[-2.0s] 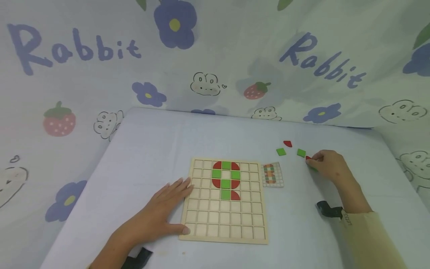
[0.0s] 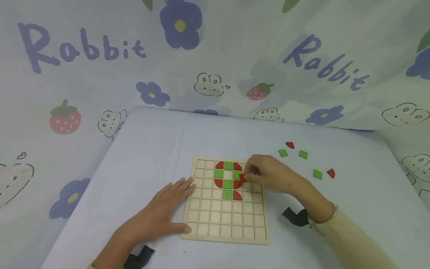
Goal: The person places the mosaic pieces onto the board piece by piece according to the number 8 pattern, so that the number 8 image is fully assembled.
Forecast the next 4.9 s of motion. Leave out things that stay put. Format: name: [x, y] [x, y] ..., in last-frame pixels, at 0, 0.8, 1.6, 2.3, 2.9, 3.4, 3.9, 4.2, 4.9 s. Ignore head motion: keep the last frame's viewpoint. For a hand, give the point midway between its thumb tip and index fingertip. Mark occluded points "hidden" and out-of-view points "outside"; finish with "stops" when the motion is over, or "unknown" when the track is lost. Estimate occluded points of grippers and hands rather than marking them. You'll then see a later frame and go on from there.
red quarter-circle tile: [243, 178] [216, 193] stops
red quarter-circle tile: [331, 173] [331, 173] [331, 173] [331, 173] [331, 172] [331, 172] [333, 173] [334, 177] [327, 188]
right hand: [240, 179] [209, 192] [212, 195] [244, 196] [317, 175] [330, 173] [332, 174] [332, 177] [324, 188]

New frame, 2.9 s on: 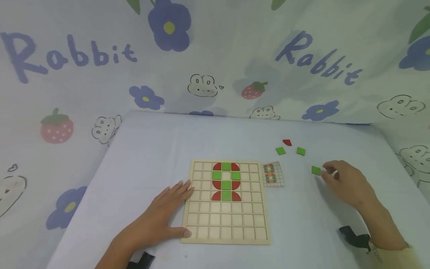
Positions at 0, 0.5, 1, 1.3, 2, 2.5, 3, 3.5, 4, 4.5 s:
red quarter-circle tile: [328, 169] [328, 168] [331, 169] [331, 173] [325, 184] stops
green square tile: [316, 170] [316, 170] [316, 170] [316, 170] [316, 170] [316, 170] [316, 171] [315, 174] [287, 178] [245, 205]
right hand: [315, 172] [327, 169] [330, 170] [330, 173] [322, 185] [318, 180] [309, 172] [311, 177] [282, 184] [241, 209]

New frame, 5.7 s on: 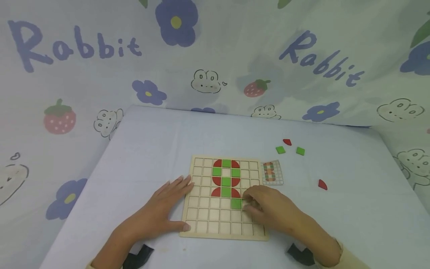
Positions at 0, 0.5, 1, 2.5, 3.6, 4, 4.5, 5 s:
red quarter-circle tile: [322, 185] [322, 183] [322, 182] [323, 184] [320, 188] [293, 198] [252, 215] [240, 214]
right hand: [238, 206] [288, 189] [317, 185] [320, 186] [316, 191] [290, 202] [251, 216] [239, 218]

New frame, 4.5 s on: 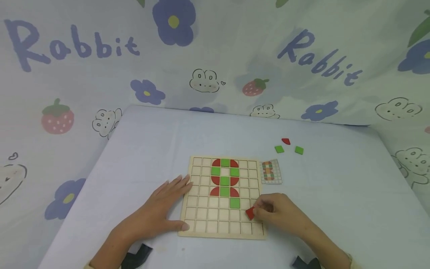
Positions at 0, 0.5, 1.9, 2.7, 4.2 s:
red quarter-circle tile: [250, 214] [238, 214] [234, 215] stops
right hand: [249, 215] [237, 217] [231, 217] [234, 216] [297, 149]

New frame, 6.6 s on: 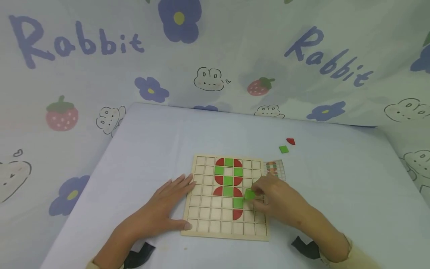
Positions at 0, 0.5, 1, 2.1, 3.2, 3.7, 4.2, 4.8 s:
green square tile: [249, 195] [227, 213] stops
right hand: [246, 199] [224, 218] [225, 219] [224, 219] [283, 149] [286, 140] [288, 144] [284, 146]

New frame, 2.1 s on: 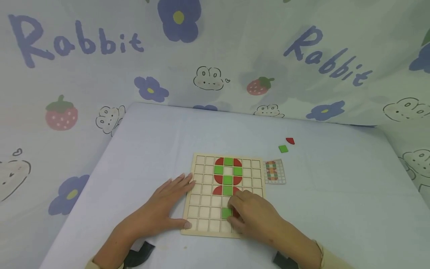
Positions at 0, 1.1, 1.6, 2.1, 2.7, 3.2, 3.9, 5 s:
red quarter-circle tile: [290, 140] [290, 140] [290, 139] [291, 140] [289, 141] [252, 165] [216, 208] [216, 212]
right hand: [224, 218] [282, 149] [286, 140] [287, 143] [284, 146] [246, 170] [209, 214] [221, 211]

